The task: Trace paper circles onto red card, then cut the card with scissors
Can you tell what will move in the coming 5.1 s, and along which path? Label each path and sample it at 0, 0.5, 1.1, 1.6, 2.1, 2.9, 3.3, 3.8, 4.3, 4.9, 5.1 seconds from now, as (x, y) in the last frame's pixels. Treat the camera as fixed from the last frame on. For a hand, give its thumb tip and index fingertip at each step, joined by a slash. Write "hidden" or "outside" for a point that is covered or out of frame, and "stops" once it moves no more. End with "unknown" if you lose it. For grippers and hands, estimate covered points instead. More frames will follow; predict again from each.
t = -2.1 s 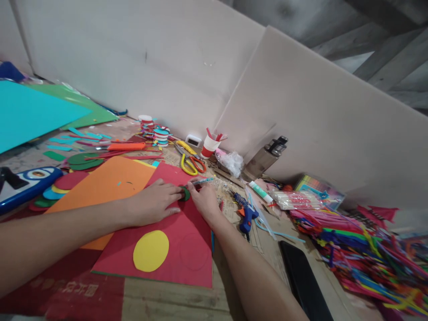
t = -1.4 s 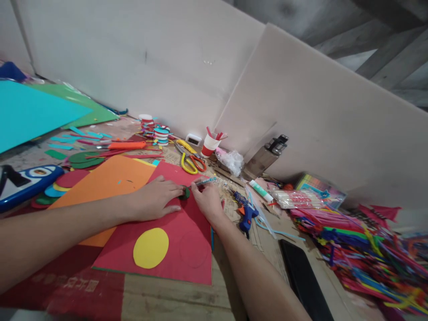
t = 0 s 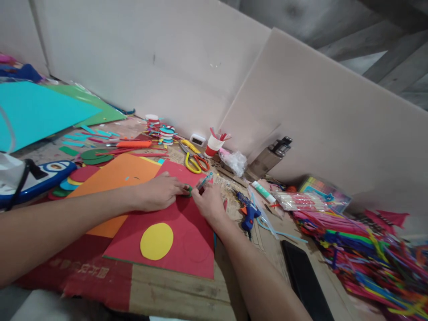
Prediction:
light blue pen: (204, 182) (208, 180) (202, 183) (203, 183) (207, 181) (205, 173) (203, 172) (199, 172) (194, 173) (212, 176) (213, 184)
left hand: (177, 193)/(190, 197) (174, 190)/(185, 195) (172, 191)/(184, 195) (172, 192)/(184, 195) (173, 194)/(187, 198) (185, 214)/(186, 199) (186, 218)/(187, 199) (186, 217)/(186, 201) (185, 218)/(186, 201) (186, 215)/(187, 201) (183, 198)/(184, 196)
right hand: (195, 189)/(195, 195) (195, 186)/(197, 195) (189, 188)/(188, 195) (191, 188)/(191, 195) (197, 187)/(198, 195) (195, 176)/(196, 187) (193, 175)/(191, 183) (188, 175)/(187, 183) (183, 176)/(183, 185) (198, 173)/(197, 178) (198, 180)/(195, 183)

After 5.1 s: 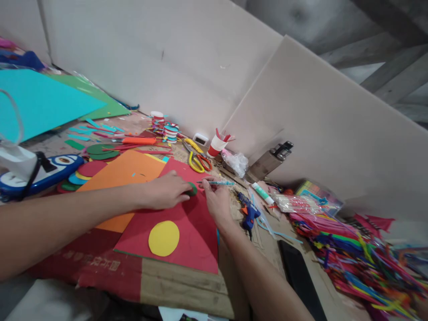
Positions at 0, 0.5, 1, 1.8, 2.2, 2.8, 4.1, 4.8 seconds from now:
light blue pen: (218, 184) (213, 188) (213, 186) (200, 185) (202, 185) (206, 185) (220, 184) (240, 183)
left hand: (189, 197)/(189, 195) (185, 183)/(192, 188) (188, 184)/(191, 183) (186, 183)/(188, 183) (187, 183)/(189, 184) (187, 185)/(190, 184) (190, 184)/(191, 184) (188, 194)/(193, 193)
right hand: (204, 180)/(201, 183) (200, 186)/(196, 192) (199, 186)/(195, 195) (186, 185)/(184, 187) (187, 186)/(185, 189) (191, 188)/(189, 193) (205, 180)/(203, 188) (225, 176)/(220, 179)

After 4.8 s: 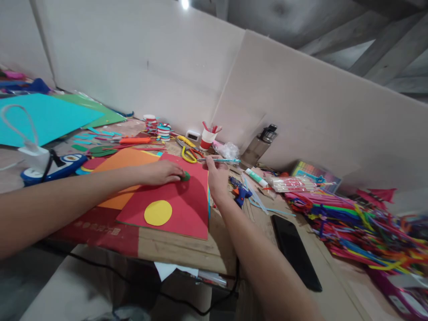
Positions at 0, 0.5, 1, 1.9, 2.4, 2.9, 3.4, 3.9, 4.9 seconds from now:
small green paper circle: (184, 177) (179, 186) stops
light blue pen: (223, 160) (219, 174) (218, 176) (213, 178) (216, 177) (223, 176) (216, 177) (213, 177) (205, 171)
left hand: (180, 179)/(186, 179) (172, 192)/(180, 190) (170, 192)/(179, 192) (168, 189)/(176, 194) (167, 190)/(177, 194) (166, 188)/(179, 193) stops
right hand: (208, 156)/(205, 161) (205, 170)/(203, 176) (205, 172)/(203, 177) (201, 175)/(199, 180) (203, 173)/(201, 178) (212, 169)/(210, 176) (201, 173)/(199, 178) (199, 174)/(197, 179) (192, 170)/(192, 179)

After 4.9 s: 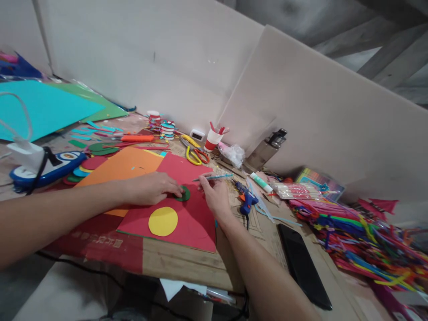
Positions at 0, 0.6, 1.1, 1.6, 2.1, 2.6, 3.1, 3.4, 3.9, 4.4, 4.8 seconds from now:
small green paper circle: (183, 193) (176, 185) (169, 173) (170, 173) (178, 198) (181, 204) stops
yellow paper circle: (163, 221) (163, 221) (163, 221) (163, 221) (163, 221) (163, 221) (160, 220) (158, 199) (163, 177) (165, 174) (166, 174)
light blue pen: (213, 177) (208, 183) (207, 183) (208, 183) (212, 181) (212, 181) (208, 189) (198, 193) (210, 178) (200, 172) (199, 171)
left hand: (168, 192)/(183, 198) (168, 186)/(177, 189) (158, 173)/(171, 176) (160, 172)/(169, 177) (168, 194)/(178, 202) (153, 226)/(163, 227) (149, 236)/(169, 227) (149, 203)/(158, 203) (162, 182)/(164, 180) (165, 178)/(166, 176) (165, 178)/(166, 176)
right hand: (200, 176)/(199, 184) (196, 180)/(194, 184) (196, 181)/(193, 185) (195, 181)/(194, 185) (199, 178)/(197, 184) (199, 178)/(197, 184) (191, 185)/(187, 184) (184, 190)/(179, 190) (195, 175)/(191, 177) (188, 171)/(185, 174) (186, 171)/(184, 174)

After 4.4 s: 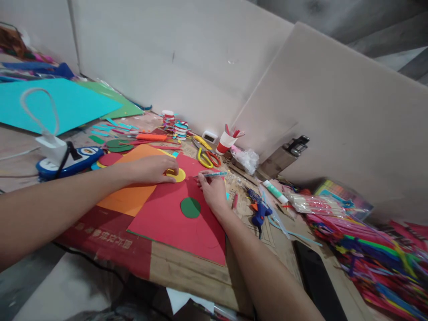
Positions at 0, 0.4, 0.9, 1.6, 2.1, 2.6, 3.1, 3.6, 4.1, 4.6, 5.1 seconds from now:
left hand: (176, 179)/(176, 177) (176, 179)/(176, 177) (177, 180)/(177, 176) (176, 180)/(177, 177) (176, 180)/(177, 177) (177, 176)/(179, 173) (177, 175)/(179, 172) (176, 166)/(178, 168) (174, 177)/(178, 179) (173, 170)/(177, 174) (168, 173)/(175, 180)

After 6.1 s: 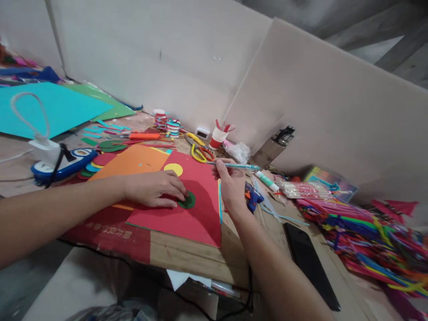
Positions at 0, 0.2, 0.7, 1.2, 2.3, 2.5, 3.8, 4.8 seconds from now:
small green paper circle: (187, 200) (187, 199) (187, 192) stops
light blue pen: (235, 166) (230, 172) (231, 173) (226, 175) (225, 179) (220, 180) (219, 178) (237, 175)
left hand: (177, 206)/(187, 207) (179, 203)/(189, 202) (181, 196)/(185, 199) (182, 194)/(188, 194) (178, 194)/(189, 197) stops
right hand: (218, 159)/(214, 163) (216, 166)/(212, 169) (219, 168)/(216, 171) (215, 170)/(211, 174) (210, 177)/(207, 184) (206, 178)/(203, 185) (206, 176)/(203, 186) (226, 168)/(221, 175)

